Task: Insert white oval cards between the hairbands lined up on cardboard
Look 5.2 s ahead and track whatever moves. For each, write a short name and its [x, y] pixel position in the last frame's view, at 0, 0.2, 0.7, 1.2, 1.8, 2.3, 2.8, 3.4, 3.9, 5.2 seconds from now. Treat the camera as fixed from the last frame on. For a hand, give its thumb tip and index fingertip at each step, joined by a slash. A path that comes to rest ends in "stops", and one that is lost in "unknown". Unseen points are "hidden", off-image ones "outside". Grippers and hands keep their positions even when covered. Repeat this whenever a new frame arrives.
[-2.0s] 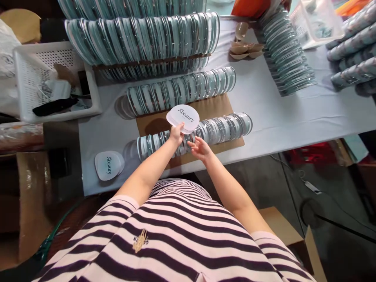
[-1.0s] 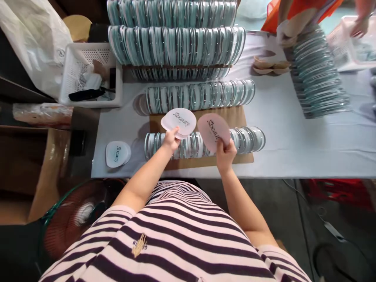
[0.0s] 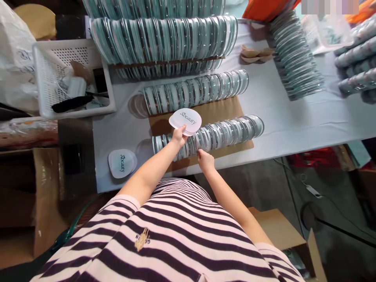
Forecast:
stack of white oval cards: [185, 121] [185, 122] [185, 120] [177, 126] [174, 122] [173, 123] [173, 123] [175, 126] [161, 122] [162, 124]
white oval card: hidden hidden hidden [196, 130] [189, 149] [186, 146] hidden hidden hidden hidden
white oval card: hidden hidden hidden hidden hidden hidden hidden [183, 126] [192, 152] hidden
left hand: [186, 125]/[185, 119] [186, 126]/[185, 120] [186, 124]/[185, 119] [183, 131]/[184, 128] [173, 126]/[172, 121] [173, 126]/[173, 122] [172, 127]/[172, 121] [179, 131]/[178, 126] [162, 126]/[160, 120] [161, 127]/[161, 122]
right hand: [198, 153]/[196, 154] [194, 151]/[196, 154] [201, 137]/[200, 139] [202, 139]/[201, 135] [191, 154]/[193, 154] [189, 154]/[189, 155] [183, 152]/[185, 156] [193, 134]/[198, 124] [198, 157]/[198, 154] [175, 160]/[175, 160]

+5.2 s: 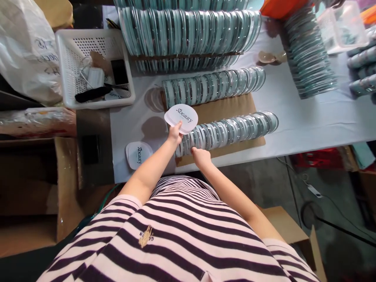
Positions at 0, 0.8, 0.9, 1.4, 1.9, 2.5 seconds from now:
stack of white oval cards: [181, 118] [181, 120] [178, 122] [173, 118] [170, 119] [168, 120]
white oval card: hidden [188, 121] [186, 123] [190, 160] [182, 145] hidden
left hand: [181, 122]/[180, 117] [184, 125]/[184, 121] [183, 128]/[183, 123] [172, 121]/[171, 116] [171, 122]/[170, 117] [169, 123]/[168, 118]
right hand: [192, 154]/[191, 155] [199, 128]/[203, 117] [192, 131]/[196, 118] [196, 166]/[193, 162] [185, 153]/[185, 153] [175, 143]/[173, 146]

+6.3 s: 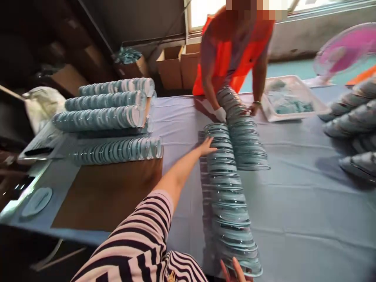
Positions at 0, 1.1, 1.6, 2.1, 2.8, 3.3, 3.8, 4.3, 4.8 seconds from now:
row of teal hairbands: [228, 192] [207, 166] stops
row of teal hairbands: [119, 150] [120, 149] [112, 169] [104, 199] stops
left hand: [217, 150]/[213, 137] [81, 154]/[81, 154] [61, 172]/[65, 173] [52, 196]/[57, 195] [57, 188]/[66, 181] [57, 188]/[64, 181] [58, 198]/[65, 189] stops
right hand: [234, 265]/[242, 259] [157, 140]/[168, 141] [154, 167]/[155, 170] [147, 195]/[159, 193] [56, 187]/[61, 185] [48, 214]/[55, 216] [63, 190]/[68, 189] [62, 191]/[69, 191] [56, 194]/[65, 194]

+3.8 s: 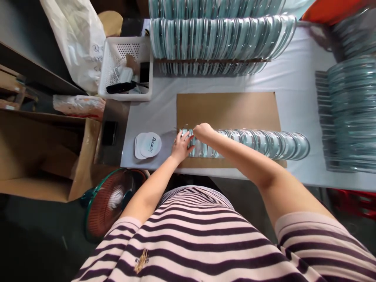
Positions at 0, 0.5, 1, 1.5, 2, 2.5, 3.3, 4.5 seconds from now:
left hand: [193, 145]/[193, 136] [194, 145]/[193, 136] [193, 145]/[193, 136] [194, 146]/[196, 136] [204, 151]/[209, 139] [205, 150]/[208, 138] [216, 151]/[219, 138] [228, 153]/[231, 140]
right hand: [197, 137]/[195, 136] [199, 138]/[199, 138] [198, 140]/[199, 141] [199, 156]/[201, 157] [207, 134]/[205, 132] [209, 163]/[208, 165] [223, 151]/[221, 152] [233, 163]/[230, 165]

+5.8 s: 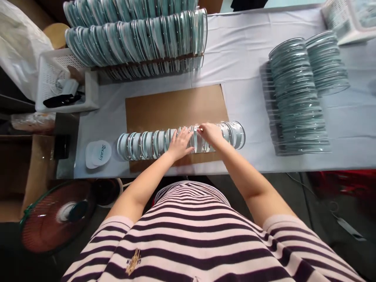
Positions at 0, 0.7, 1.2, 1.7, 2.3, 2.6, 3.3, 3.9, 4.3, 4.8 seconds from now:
left hand: [191, 148]/[191, 133] [193, 147]/[194, 135] [207, 147]/[208, 134] [206, 148]/[209, 135] [217, 148]/[220, 133] [217, 146]/[220, 133] [228, 147]/[232, 132] [228, 147]/[233, 133] [216, 146]/[220, 134] [95, 157]/[87, 154]
right hand: [198, 133]/[198, 132] [199, 159]/[198, 160] [207, 130]/[209, 127] [213, 153]/[212, 154] [225, 130]/[224, 128] [222, 134]/[220, 133] [238, 129]/[238, 128] [239, 150]/[237, 152] [223, 167]/[223, 168] [105, 162]/[116, 154]

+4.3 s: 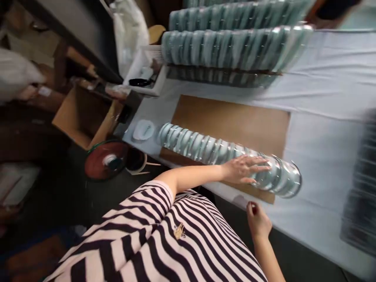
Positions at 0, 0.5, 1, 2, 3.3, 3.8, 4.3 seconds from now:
stack of white oval cards: [145, 130] [146, 129] [144, 127] [142, 142] [145, 126] [152, 132] [152, 133]
left hand: [251, 175]/[263, 166] [139, 131]/[135, 126] [142, 132]/[139, 128] [141, 144]/[141, 141] [135, 120]/[137, 117] [151, 82]/[150, 82] [146, 77]/[149, 79]
right hand: [248, 201]/[246, 201] [145, 138]/[154, 136] [145, 128]/[147, 129] [148, 143]/[146, 140] [147, 128]/[148, 130] [152, 132]/[154, 137] [151, 134]/[152, 138]

